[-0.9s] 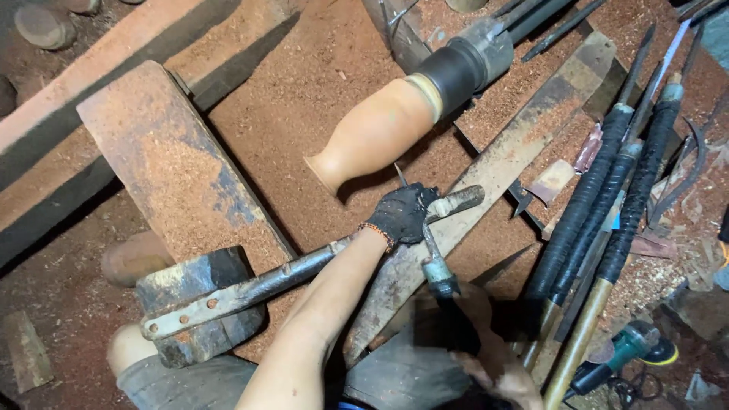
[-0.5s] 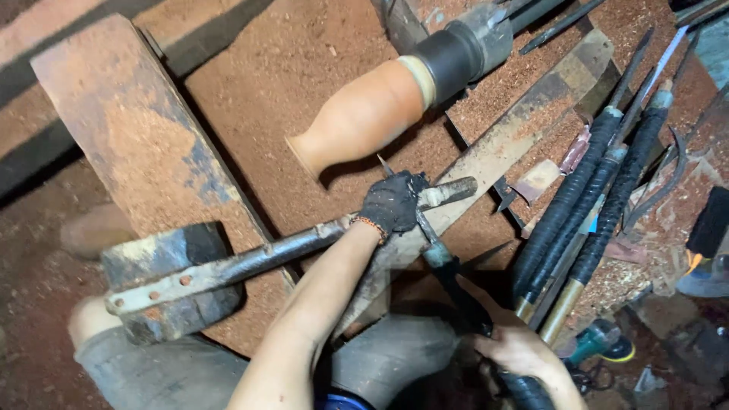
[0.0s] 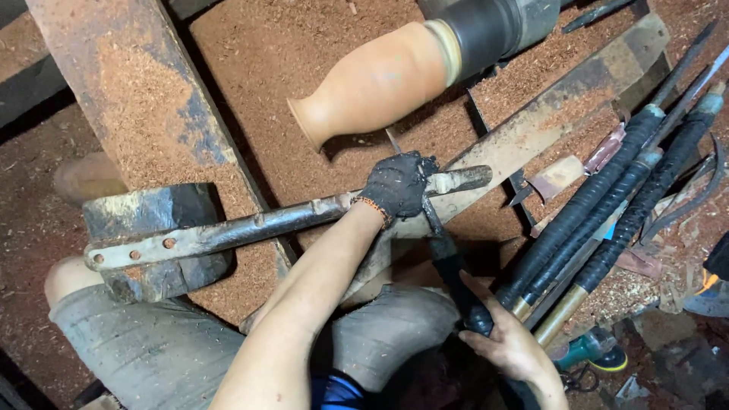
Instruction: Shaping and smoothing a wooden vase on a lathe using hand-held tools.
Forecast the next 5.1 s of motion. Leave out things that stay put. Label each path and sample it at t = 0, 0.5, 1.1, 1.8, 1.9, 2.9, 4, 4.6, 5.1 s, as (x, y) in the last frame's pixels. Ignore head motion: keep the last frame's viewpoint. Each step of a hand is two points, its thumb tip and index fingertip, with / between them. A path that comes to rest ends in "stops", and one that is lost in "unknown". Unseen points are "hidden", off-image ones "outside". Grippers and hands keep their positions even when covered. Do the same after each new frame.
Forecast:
black-handled woodturning chisel: (449, 263) (431, 265) (441, 262) (452, 252) (449, 254) (427, 259) (464, 254) (440, 262) (426, 262)
left hand: (418, 188)/(431, 172) (422, 194)/(430, 182) (416, 192)/(430, 176) (410, 187)/(416, 178) (411, 187)/(418, 177) (413, 194)/(435, 171) (407, 202)/(416, 184) (413, 200)/(433, 174) (421, 191)/(442, 164)
right hand: (460, 338)/(464, 277) (430, 340)/(446, 284) (457, 338)/(458, 278) (483, 329)/(475, 264) (478, 331)/(471, 268) (422, 324)/(441, 278) (497, 326)/(484, 264) (447, 336)/(452, 286) (423, 327)/(440, 279)

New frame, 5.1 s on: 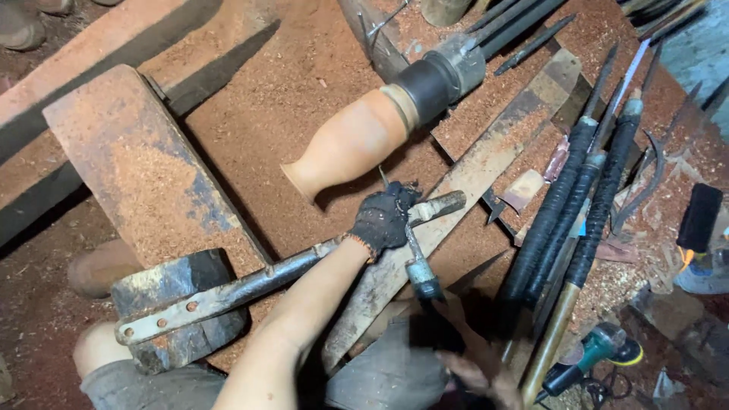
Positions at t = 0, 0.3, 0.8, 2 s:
black-handled woodturning chisel: (427, 288) (444, 281) (463, 275) (443, 278)
right hand: (439, 355)/(444, 304) (457, 353)/(457, 299) (503, 345)/(479, 290) (465, 351)/(456, 298)

